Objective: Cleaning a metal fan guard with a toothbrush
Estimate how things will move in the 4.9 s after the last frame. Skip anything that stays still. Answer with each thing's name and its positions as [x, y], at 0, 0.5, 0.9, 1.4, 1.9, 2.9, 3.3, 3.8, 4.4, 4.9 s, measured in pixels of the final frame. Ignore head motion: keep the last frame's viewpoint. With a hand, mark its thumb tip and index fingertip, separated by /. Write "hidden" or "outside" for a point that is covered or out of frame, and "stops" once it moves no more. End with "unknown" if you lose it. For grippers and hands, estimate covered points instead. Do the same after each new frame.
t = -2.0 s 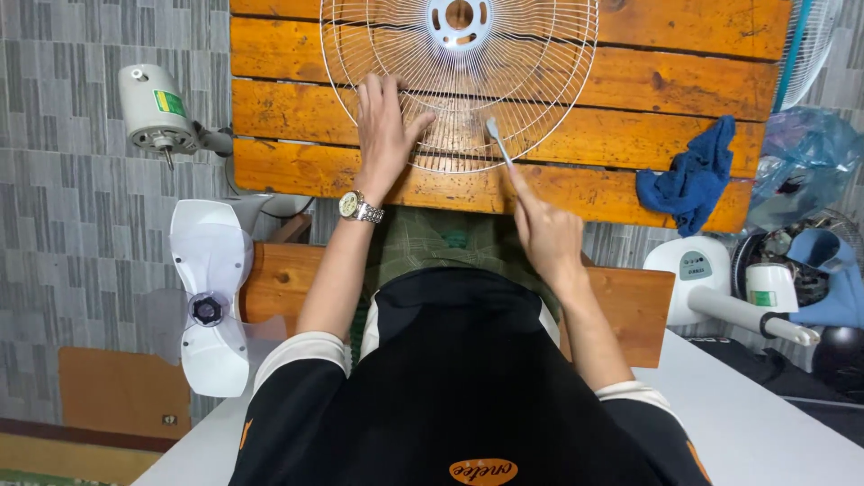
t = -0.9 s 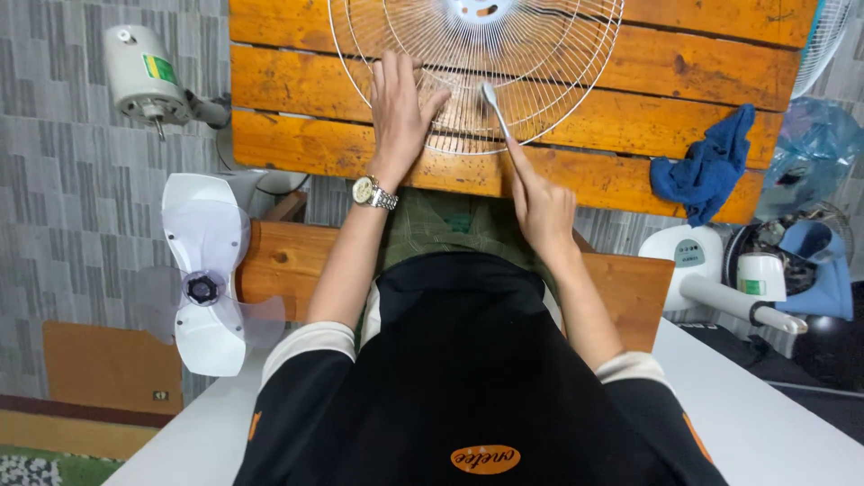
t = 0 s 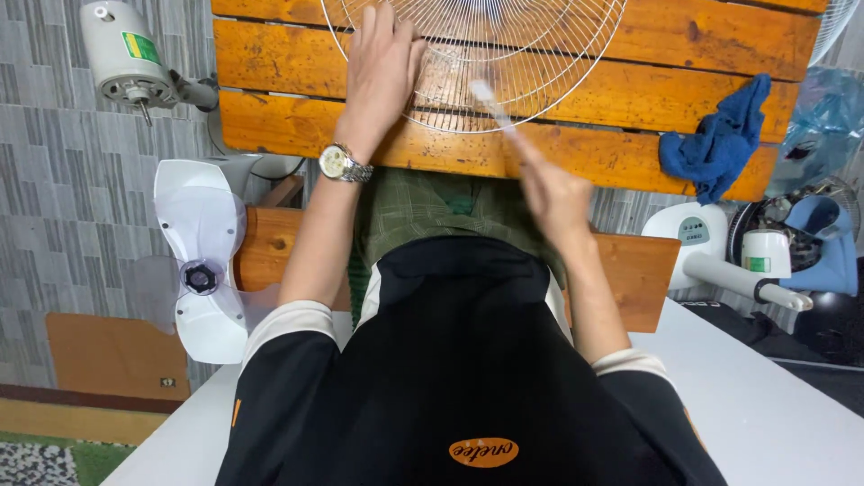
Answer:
pink and white toothbrush: [502, 119] [579, 121] [520, 44] [528, 117] [518, 26] [564, 43] [530, 80] [526, 122] [516, 48] [573, 105]
round white wire fan guard: [475, 8] [477, 8] outside outside outside outside outside outside outside outside
left hand: [427, 44]/[406, 46] [438, 60]/[414, 45] [454, 85]/[416, 43] [451, 89]/[416, 41] [452, 87]/[418, 33] [448, 90]/[417, 47] [432, 100]/[404, 45] [427, 100]/[401, 49] [426, 93]/[398, 36] [426, 90]/[391, 34]
right hand: [527, 164]/[519, 136] [607, 180]/[592, 149] [536, 105]/[539, 72] [546, 171]/[543, 137] [535, 79]/[530, 39] [561, 104]/[568, 67] [546, 136]/[534, 103] [543, 172]/[530, 140] [533, 100]/[527, 61] [595, 159]/[587, 124]

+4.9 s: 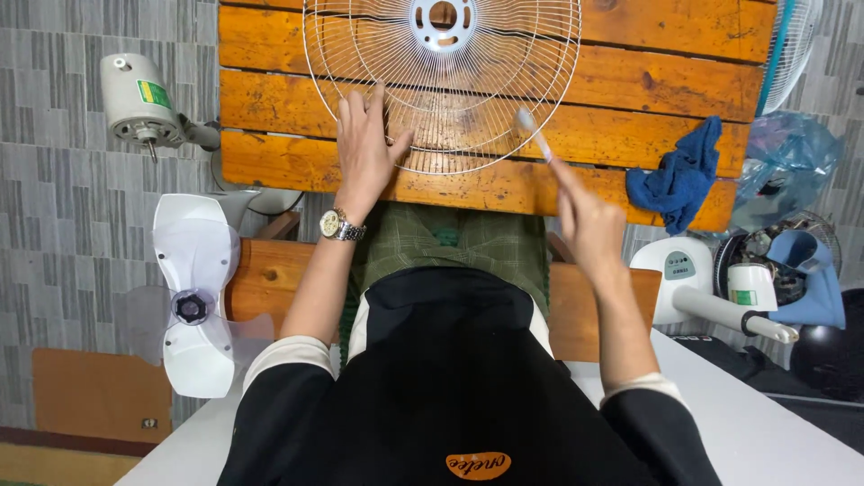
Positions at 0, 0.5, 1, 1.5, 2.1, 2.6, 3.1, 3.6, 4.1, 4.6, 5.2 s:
pink and white toothbrush: [543, 144] [546, 30] [553, 58] [492, 165] [469, 155] [517, 118] [515, 81] [517, 152] [525, 137] [574, 55] [561, 77]
round white wire fan guard: [443, 24] [451, 24] [493, 27] [489, 28] [489, 25] [490, 28] [492, 29] [488, 29] [487, 23] stops
left hand: [412, 131]/[381, 83] [411, 130]/[379, 89] [439, 112]/[419, 64] [458, 118]/[426, 72] [453, 136]/[426, 69] [451, 141]/[427, 68] [451, 137]/[426, 68] [444, 141]/[426, 63] [439, 134]/[409, 74] [438, 141]/[408, 83] [410, 116]/[390, 50]
right hand: [566, 192]/[556, 161] [574, 65]/[554, 34] [569, 104]/[559, 73] [509, 208]/[505, 177] [485, 201]/[477, 169] [523, 169]/[524, 136] [525, 131]/[526, 98] [533, 196]/[530, 168] [530, 187]/[532, 155] [582, 100]/[574, 66] [566, 125]/[560, 87]

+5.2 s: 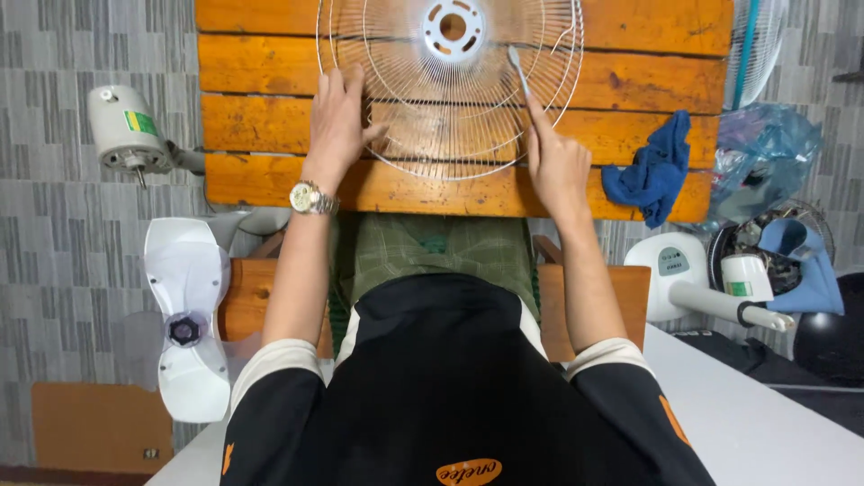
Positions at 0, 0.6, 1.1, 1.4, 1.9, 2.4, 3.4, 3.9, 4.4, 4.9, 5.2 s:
pink and white toothbrush: [524, 84] [456, 108] [463, 136] [483, 139] [448, 162] [720, 115] outside [565, 97] [580, 173] [583, 175] [580, 165]
left hand: [385, 131]/[360, 69] [421, 143]/[373, 91] [423, 137]/[373, 87] [423, 136]/[374, 87] [425, 140]/[374, 87] [417, 143]/[370, 91] [358, 236]/[375, 254] [377, 241]/[387, 246] [391, 240]/[384, 255] [389, 239]/[383, 248] [403, 244]/[397, 239]
right hand: [533, 129]/[524, 94] [472, 154]/[460, 126] [484, 180]/[476, 150] [495, 181]/[490, 153] [467, 198]/[459, 173] [682, 181]/[714, 155] outside [578, 141]/[572, 126] [590, 211]/[583, 201] [591, 213]/[584, 203] [585, 206]/[589, 183]

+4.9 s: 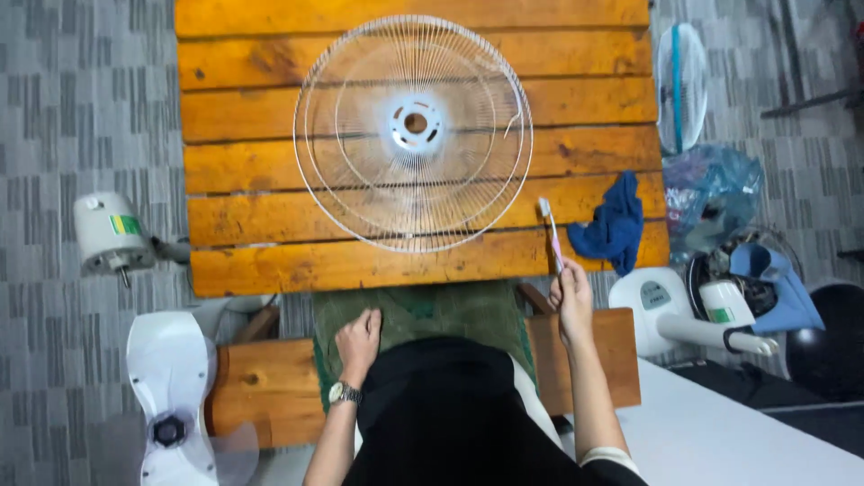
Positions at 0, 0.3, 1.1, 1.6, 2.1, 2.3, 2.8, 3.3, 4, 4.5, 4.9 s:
pink and white toothbrush: [553, 235] [548, 228] [461, 228] [442, 181] [458, 200] [432, 190] [438, 250] [504, 232] [517, 188] [496, 161] [493, 165]
round white wire fan guard: [414, 128] [414, 128] [416, 134] [417, 131] [415, 131] [416, 133] [419, 152] [419, 155] [418, 139] [418, 132] [417, 127]
left hand: [378, 313]/[373, 321] [392, 318]/[386, 314] [419, 208]/[382, 190] [419, 209]/[384, 190] [419, 211]/[385, 192] [419, 210]/[385, 190] [391, 211]/[385, 192] [393, 213]/[384, 188] [413, 213]/[385, 189] [400, 217]/[376, 192] [393, 216]/[371, 185]
right hand: [567, 269]/[559, 260] [559, 266]/[560, 244] [482, 273]/[472, 246] [458, 215]/[449, 187] [483, 242]/[471, 213] [451, 226]/[441, 197] [467, 284]/[452, 262] [536, 281]/[515, 251] [539, 227]/[526, 200] [515, 201]/[504, 172] [507, 208]/[495, 178]

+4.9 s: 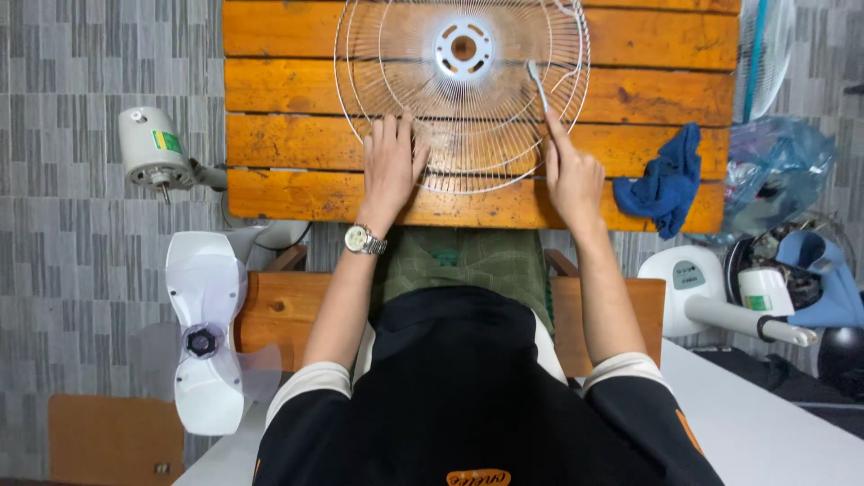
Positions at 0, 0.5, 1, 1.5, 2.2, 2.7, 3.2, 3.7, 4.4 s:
pink and white toothbrush: [543, 97] [536, 94] [483, 150] [483, 105] [516, 116] [512, 108] [600, 79] [543, 124] [547, 103]
right hand: [552, 148]/[544, 113] [548, 146]/[537, 112] [498, 198]/[492, 165] [494, 143]/[490, 115] [521, 157]/[520, 123] [509, 162]/[503, 124] [602, 135]/[601, 97] [541, 174]/[539, 141] [546, 155]/[549, 124]

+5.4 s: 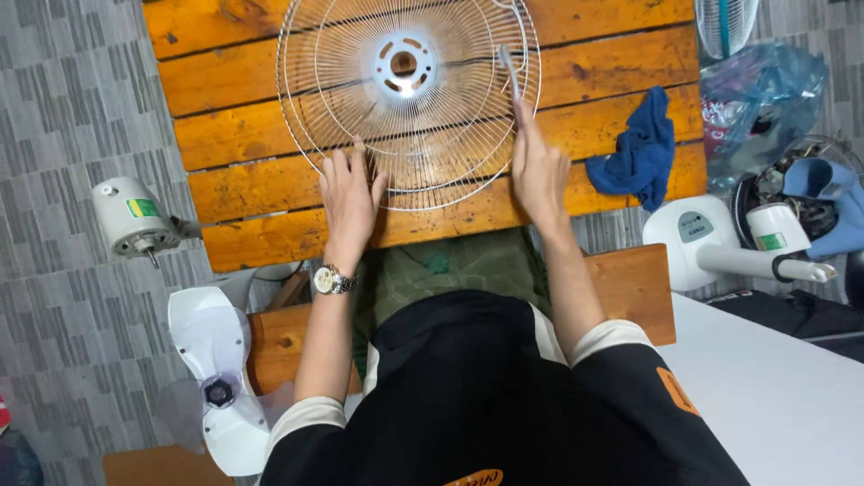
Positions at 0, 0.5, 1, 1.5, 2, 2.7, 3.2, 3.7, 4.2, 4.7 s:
pink and white toothbrush: [514, 84] [494, 135] [509, 128] [470, 165] [483, 164] [502, 159] [501, 174] [463, 180] [400, 167] [321, 107]
round white wire fan guard: [405, 69] [408, 72] [406, 74] [407, 72] [406, 73] [402, 74] [398, 77] [392, 77] [382, 78] [382, 78]
left hand: [386, 176]/[362, 142] [385, 179]/[361, 142] [384, 178]/[359, 140] [386, 177]/[362, 140] [386, 175]/[362, 140] [384, 176]/[358, 141] [385, 181]/[337, 154] [384, 179]/[331, 154] stops
right hand: [520, 134]/[511, 100] [495, 189]/[494, 156] [519, 171]/[511, 138] [479, 215]/[474, 184] [494, 206]/[485, 177] [517, 206]/[510, 177] [511, 212]/[509, 181] [488, 221]/[475, 194] [434, 195]/[411, 175] [353, 128]/[338, 106]

